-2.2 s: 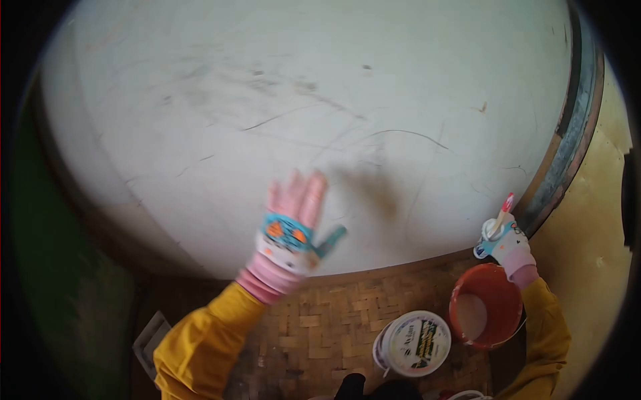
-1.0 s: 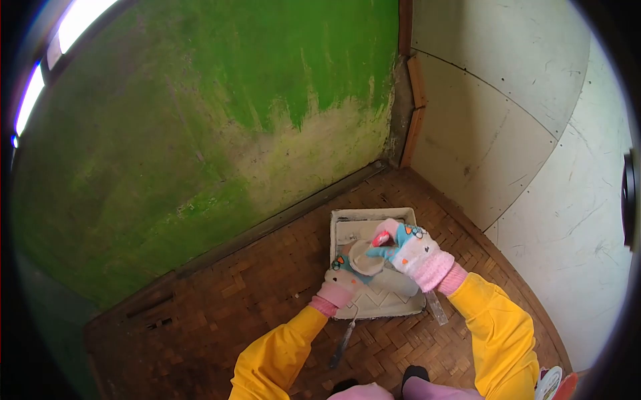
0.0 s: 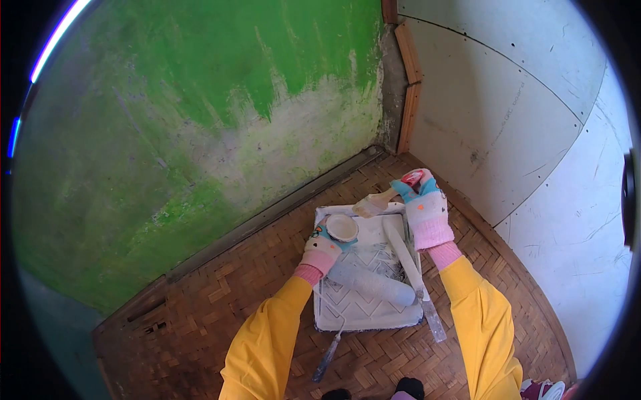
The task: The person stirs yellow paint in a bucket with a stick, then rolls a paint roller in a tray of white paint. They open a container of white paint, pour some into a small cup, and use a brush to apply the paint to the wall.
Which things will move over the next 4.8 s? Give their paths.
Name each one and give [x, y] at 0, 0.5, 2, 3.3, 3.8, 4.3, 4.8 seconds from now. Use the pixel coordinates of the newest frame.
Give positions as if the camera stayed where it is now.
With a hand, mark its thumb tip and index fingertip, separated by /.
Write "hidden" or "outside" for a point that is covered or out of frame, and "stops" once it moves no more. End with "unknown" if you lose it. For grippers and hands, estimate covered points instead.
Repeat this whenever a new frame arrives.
paintbrush with red-tipped handle: [386, 197] [384, 202] [363, 211] [385, 198] [367, 212] [382, 198] [382, 205]
left hand: [339, 244]/[328, 235] [332, 230]/[329, 230] [335, 236]/[333, 237] stops
right hand: [397, 188]/[407, 183] [390, 197]/[401, 192] [365, 212]/[372, 204] [396, 196]/[403, 189] [370, 211]/[378, 204] [390, 193]/[400, 189] [399, 205]/[399, 196]

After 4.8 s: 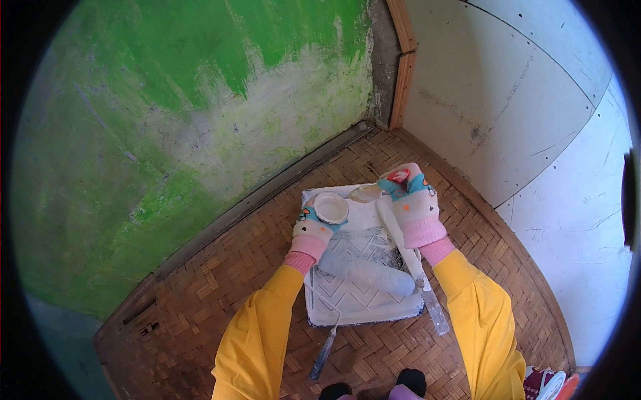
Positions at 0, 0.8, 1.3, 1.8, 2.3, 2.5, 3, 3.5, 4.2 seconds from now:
small white paint cup: [330, 209] [331, 208] [332, 208] [331, 208] [332, 207] [336, 208] [320, 217] [299, 229] [300, 248]
paintbrush with red-tipped handle: [377, 188] [374, 194] [374, 198] [374, 199] [380, 193] [378, 183] [339, 202] [305, 221] [307, 222]
left hand: [326, 223]/[322, 228] [326, 220]/[323, 225] [326, 222]/[321, 226] [326, 223]/[321, 230] [328, 224]/[322, 229] [329, 225]/[325, 232] [315, 232]/[312, 235] [298, 241]/[297, 235] [312, 258]/[293, 234]
right hand: [396, 188]/[396, 177] [384, 194]/[388, 186] [384, 195]/[389, 188] [387, 196]/[391, 188] [391, 190]/[397, 183] [390, 181]/[398, 174] [346, 201]/[357, 188] [310, 218]/[325, 202] [364, 265]/[387, 238]

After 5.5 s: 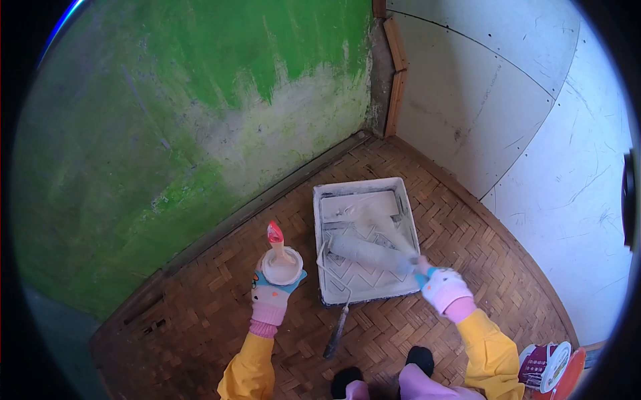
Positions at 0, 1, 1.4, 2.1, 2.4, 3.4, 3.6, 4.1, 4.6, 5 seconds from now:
small white paint cup: [281, 267] [285, 276] [288, 274] [298, 263] [304, 246] [294, 282] [294, 283] [295, 287] [302, 282] [301, 280]
paintbrush with red-tipped handle: [278, 246] [280, 255] [282, 254] [296, 242] [307, 222] [290, 263] [290, 265] [291, 270] [299, 263] [300, 260]
paint-coated stirring stick: [397, 238] [388, 239] [384, 229] [393, 245] [404, 238] [403, 235] [398, 236] [404, 215] [403, 222] [400, 221]
left hand: [301, 272]/[285, 255] [305, 279]/[290, 264] [304, 277]/[289, 264] [319, 268]/[302, 250] [320, 254]/[305, 234] [312, 285]/[300, 269] [307, 284]/[300, 272] [310, 287]/[302, 275] [321, 287]/[306, 269] [323, 285]/[306, 266]
right hand: [423, 281]/[423, 267] [424, 274]/[424, 258] [417, 268]/[416, 253] [425, 287]/[426, 273] [428, 279]/[430, 268] [419, 281]/[429, 273] [424, 280]/[431, 272] [430, 252]/[433, 239] [429, 259]/[427, 247] [418, 253]/[420, 244]

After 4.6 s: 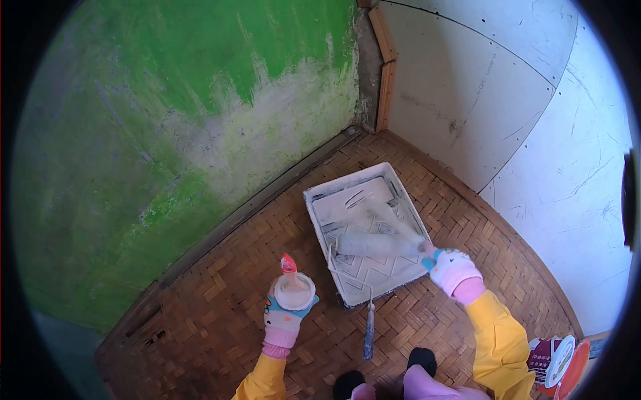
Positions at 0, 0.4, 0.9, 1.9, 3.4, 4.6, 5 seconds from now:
paint-coated stirring stick: [399, 224] [395, 222] [376, 229] [386, 232] [382, 232] [410, 220] [411, 218]
right hand: [426, 262]/[425, 249] [415, 256]/[417, 246] [425, 248]/[420, 236] [434, 258]/[430, 246] [418, 254]/[414, 251] [437, 245]/[436, 238] [438, 246]/[439, 236]

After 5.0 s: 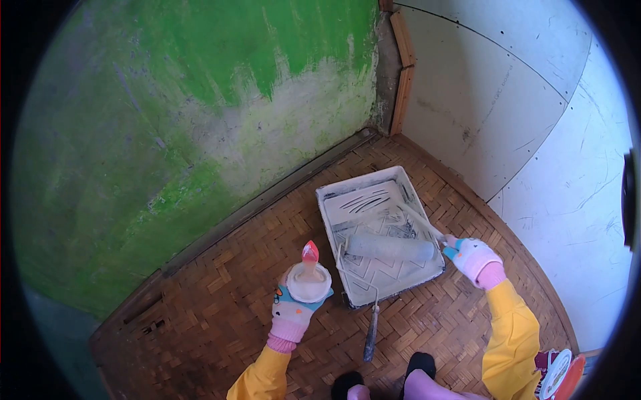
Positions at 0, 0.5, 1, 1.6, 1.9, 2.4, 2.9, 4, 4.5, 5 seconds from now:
small white paint cup: [309, 283] [308, 282] [309, 281] [318, 276] [320, 275] [336, 272] [362, 246] [348, 199] [341, 197] [342, 198]
paintbrush with red-tipped handle: [309, 261] [309, 260] [311, 260] [318, 253] [319, 252] [339, 250] [383, 217] [398, 158] [386, 166] [380, 165]
paint-coated stirring stick: [423, 222] [389, 225] [398, 214] [387, 230] [408, 229] [408, 228] hidden [413, 191] stops
left hand: [330, 289]/[313, 269] [328, 289]/[310, 270] [331, 288]/[311, 267] [340, 281]/[323, 264] [343, 286]/[323, 263] [359, 279]/[344, 262] [371, 252]/[359, 232] [346, 209]/[339, 213] [351, 204]/[334, 191] [340, 211]/[329, 203]
right hand: [447, 251]/[448, 242] [435, 250]/[428, 237] [435, 243]/[435, 231] [434, 255]/[430, 238] [447, 257]/[445, 241] [443, 264]/[442, 248] [375, 225]/[379, 208] [406, 156]/[410, 153] [393, 164]/[391, 158] [385, 164]/[386, 159]

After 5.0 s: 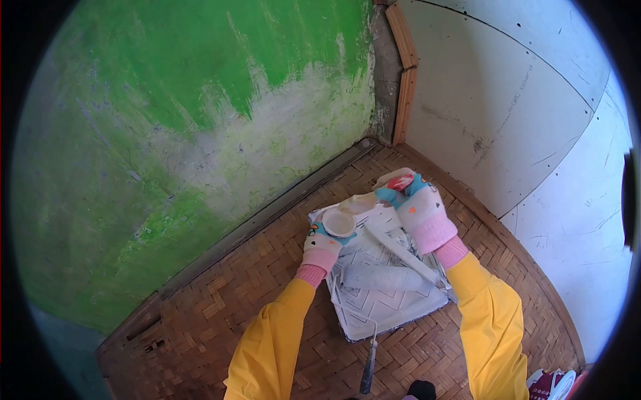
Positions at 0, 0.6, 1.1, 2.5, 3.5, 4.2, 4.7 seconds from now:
small white paint cup: [338, 223] [349, 228] [344, 227] [326, 225] [389, 234] [588, 336] hidden
paintbrush with red-tipped handle: [376, 196] [359, 213] [379, 189] [381, 200] [434, 226] hidden hidden
left hand: [336, 238]/[324, 228] [342, 240]/[340, 246] [342, 243]/[332, 234] [331, 231]/[321, 219] [376, 256]/[375, 255] unknown
right hand: [382, 195]/[384, 189] [362, 219]/[362, 209] [383, 184]/[391, 181] [389, 197]/[386, 192] [432, 226]/[445, 219] unknown

